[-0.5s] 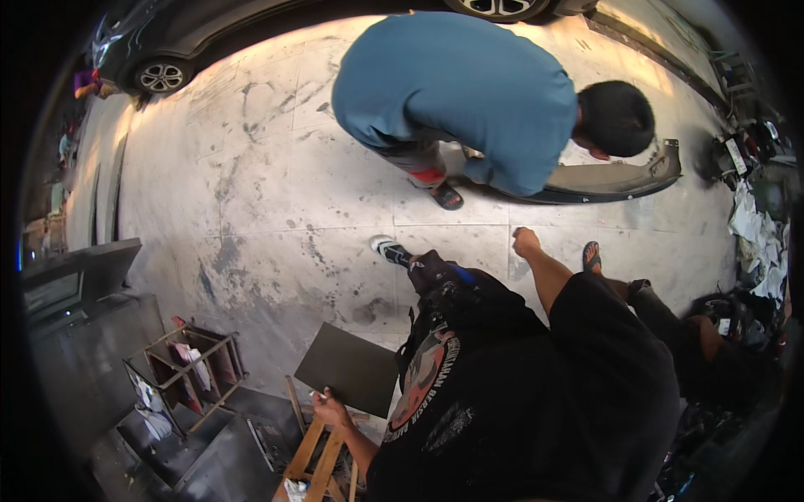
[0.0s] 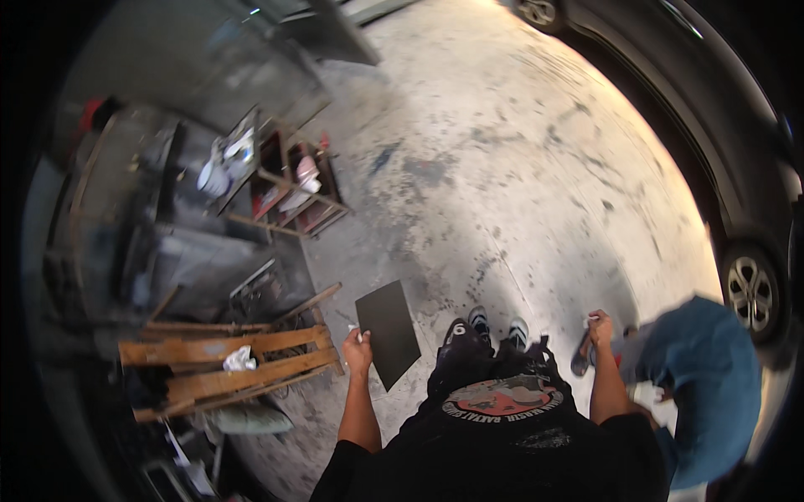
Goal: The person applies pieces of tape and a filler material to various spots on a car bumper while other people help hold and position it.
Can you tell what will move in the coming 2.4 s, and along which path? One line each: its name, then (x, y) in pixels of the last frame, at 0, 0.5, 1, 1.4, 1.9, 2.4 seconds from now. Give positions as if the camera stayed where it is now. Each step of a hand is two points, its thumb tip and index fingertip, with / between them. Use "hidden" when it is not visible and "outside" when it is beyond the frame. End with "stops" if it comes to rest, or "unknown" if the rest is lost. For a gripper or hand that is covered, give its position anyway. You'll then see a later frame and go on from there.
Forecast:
dark gray sandpaper sheet: (388, 333) (345, 221) (315, 146) (307, 136) (292, 148) (288, 155)
roll of masking tape: (356, 333) (339, 233) (319, 165) (305, 140) (295, 151) (311, 163)
left hand: (368, 327)/(366, 324) (321, 222)/(323, 225) (308, 159)/(309, 165) (293, 143)/(294, 145) (286, 160)/(289, 161) (311, 159)/(315, 169)
right hand: (594, 322)/(594, 317) (552, 223)/(552, 225) (482, 127)/(484, 129) (387, 60)/(392, 61) (365, 60)/(369, 60) (323, 72)/(325, 72)

